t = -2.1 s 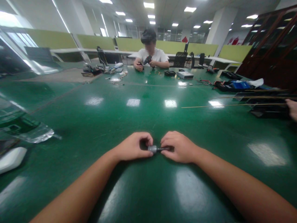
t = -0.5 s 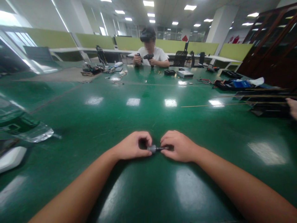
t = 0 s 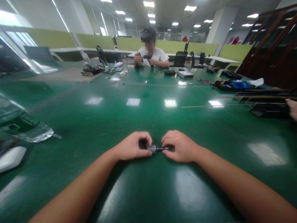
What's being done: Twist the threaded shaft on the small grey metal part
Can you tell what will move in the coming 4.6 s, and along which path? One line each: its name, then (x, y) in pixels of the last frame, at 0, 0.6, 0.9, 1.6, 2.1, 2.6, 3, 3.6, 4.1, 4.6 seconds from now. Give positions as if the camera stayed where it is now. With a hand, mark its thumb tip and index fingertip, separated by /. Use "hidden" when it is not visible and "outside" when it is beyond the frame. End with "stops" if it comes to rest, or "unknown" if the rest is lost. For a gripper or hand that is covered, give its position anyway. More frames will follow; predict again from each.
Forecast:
left hand: (152, 154)/(150, 149) (152, 154)/(151, 148) (152, 154)/(151, 149) (151, 154)/(151, 148) (152, 154)/(151, 148) (151, 154)/(150, 148) (151, 154)/(151, 149) (153, 155)/(153, 149) (154, 152)/(153, 146) (148, 148)/(150, 143)
right hand: (165, 152)/(164, 151) (167, 152)/(167, 151) (168, 152)/(167, 151) (170, 151)/(169, 150) (172, 151)/(170, 150) (173, 150)/(171, 150) (174, 150)/(172, 149) (159, 152)/(158, 150) (164, 152)/(161, 148) (158, 151)/(156, 141)

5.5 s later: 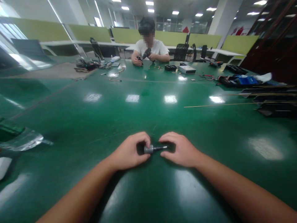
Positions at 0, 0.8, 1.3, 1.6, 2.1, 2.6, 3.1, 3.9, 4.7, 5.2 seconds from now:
left hand: (146, 154)/(148, 151) (148, 156)/(148, 150) (153, 152)/(150, 151) (153, 153)/(150, 151) (153, 155)/(149, 154) (151, 157)/(149, 151) stops
right hand: (162, 154)/(159, 144) (159, 153)/(157, 147) (157, 154)/(155, 148) (157, 153)/(156, 150) (158, 154)/(156, 151) (159, 154)/(157, 152) (158, 156)/(157, 153) (160, 154)/(158, 152) stops

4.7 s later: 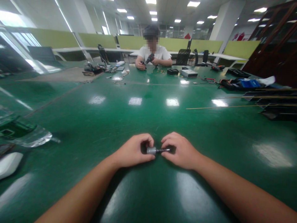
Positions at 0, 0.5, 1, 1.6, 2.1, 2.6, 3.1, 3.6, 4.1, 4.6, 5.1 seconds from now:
right hand: (163, 154)/(163, 152) (165, 154)/(163, 152) (166, 153)/(164, 151) (167, 152)/(166, 150) (166, 151)/(166, 150) (166, 151)/(165, 149) (168, 151)/(167, 149) (170, 151)/(169, 149) (172, 150)/(172, 149) (165, 148)/(165, 146) (163, 150)/(162, 147)

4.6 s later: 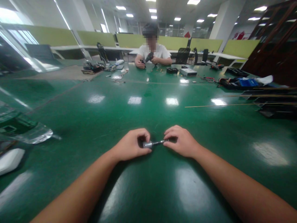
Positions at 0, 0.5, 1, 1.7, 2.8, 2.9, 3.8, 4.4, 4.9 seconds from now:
small grey metal part with threaded shaft: (151, 144) (153, 145) (157, 146) stops
left hand: (149, 151)/(148, 145) (154, 151)/(148, 147) (156, 149)/(151, 148) (153, 152)/(151, 147) (152, 152)/(151, 147) (152, 152)/(151, 148) (152, 152)/(151, 147) (153, 152)/(155, 146) (153, 152)/(156, 147)
right hand: (164, 144)/(164, 143) (162, 147)/(161, 144) (160, 150)/(158, 145) (161, 152)/(160, 149) (161, 151)/(160, 150) stops

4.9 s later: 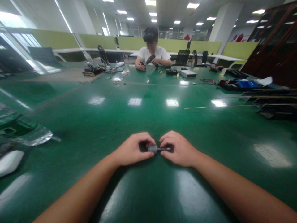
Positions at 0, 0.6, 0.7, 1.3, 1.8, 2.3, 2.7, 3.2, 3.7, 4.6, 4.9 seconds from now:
left hand: (153, 154)/(156, 149) (153, 154)/(154, 149) (153, 154)/(154, 149) (152, 152)/(153, 147) (151, 152)/(153, 145) (151, 151)/(154, 146) (151, 152)/(154, 146) (152, 151)/(154, 145) (151, 151)/(155, 142) (152, 151)/(152, 145) (152, 151)/(150, 146)

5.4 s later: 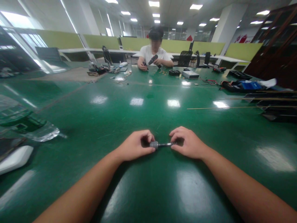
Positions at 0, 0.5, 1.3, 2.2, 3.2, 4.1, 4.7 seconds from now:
left hand: (154, 149)/(149, 145) (155, 150)/(150, 146) (158, 147)/(154, 147) stops
right hand: (173, 146)/(173, 145) (171, 147)/(171, 146) (165, 150)/(162, 147) (164, 151)/(162, 149) (164, 151)/(163, 150) (165, 151)/(164, 149) (167, 151)/(165, 149)

